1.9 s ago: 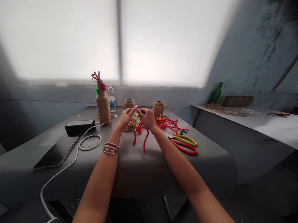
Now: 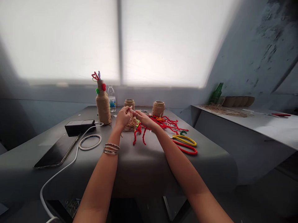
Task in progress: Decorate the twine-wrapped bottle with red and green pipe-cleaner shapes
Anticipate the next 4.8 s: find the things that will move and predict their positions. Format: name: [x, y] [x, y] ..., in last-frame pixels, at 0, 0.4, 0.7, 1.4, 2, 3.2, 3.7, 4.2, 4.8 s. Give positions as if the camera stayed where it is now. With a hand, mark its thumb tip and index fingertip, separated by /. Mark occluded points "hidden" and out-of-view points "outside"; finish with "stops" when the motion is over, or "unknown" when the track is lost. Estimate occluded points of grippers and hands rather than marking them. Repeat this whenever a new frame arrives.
left hand: [132, 109]/[131, 113] [139, 110]/[135, 116] [137, 110]/[137, 115] [136, 106]/[135, 111] [135, 110]/[133, 114] [135, 106]/[134, 111] [134, 108]/[134, 112] [137, 109]/[133, 114] [138, 108]/[131, 114]

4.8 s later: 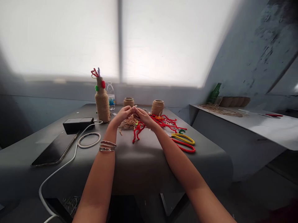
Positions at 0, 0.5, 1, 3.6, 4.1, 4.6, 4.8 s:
purple pipe cleaner: [135, 109] [141, 108] [134, 107] [135, 110] [135, 110] [135, 107] [138, 107]
right hand: [134, 107]/[135, 113] [140, 105]/[140, 112] [134, 108]/[136, 115] [135, 109]/[131, 111] [135, 109]/[131, 111] [137, 107]/[133, 107] [137, 106]/[135, 105]

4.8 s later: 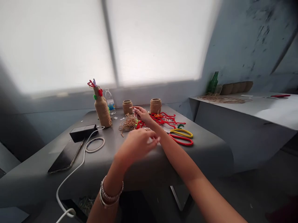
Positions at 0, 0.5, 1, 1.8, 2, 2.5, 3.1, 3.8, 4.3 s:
purple pipe cleaner: [134, 110] [133, 113] [128, 113] [128, 112] [129, 113] [128, 113] [127, 115] [128, 115] [129, 112]
left hand: [158, 138]/[156, 141] [132, 111]/[133, 114] [126, 110]/[127, 114] [126, 109]/[128, 113] [126, 110]/[127, 114] [126, 109]/[126, 114] [125, 109]/[126, 114] [124, 110]/[125, 114] [128, 109]/[128, 114]
right hand: [133, 109]/[131, 108] [133, 112]/[132, 107] [129, 112]/[132, 117] [128, 113]/[132, 118] [129, 110]/[132, 118] [128, 114]/[133, 118] [126, 117]/[131, 123] [127, 117]/[131, 123] [128, 112]/[132, 116]

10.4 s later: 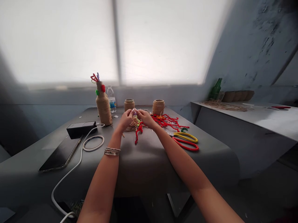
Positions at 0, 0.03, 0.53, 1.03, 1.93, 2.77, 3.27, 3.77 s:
left hand: [134, 112]/[134, 116] [135, 112]/[134, 116] [135, 110]/[133, 115] [137, 107]/[135, 112] [137, 113]/[137, 116] [135, 109]/[133, 114] [138, 113]/[138, 118] [141, 114]/[138, 118]
right hand: [135, 110]/[137, 116] [135, 110]/[137, 116] [134, 111]/[135, 118] [134, 110]/[138, 117] [135, 111]/[137, 117] [135, 110]/[137, 117] [137, 109]/[138, 108] [136, 110]/[138, 108]

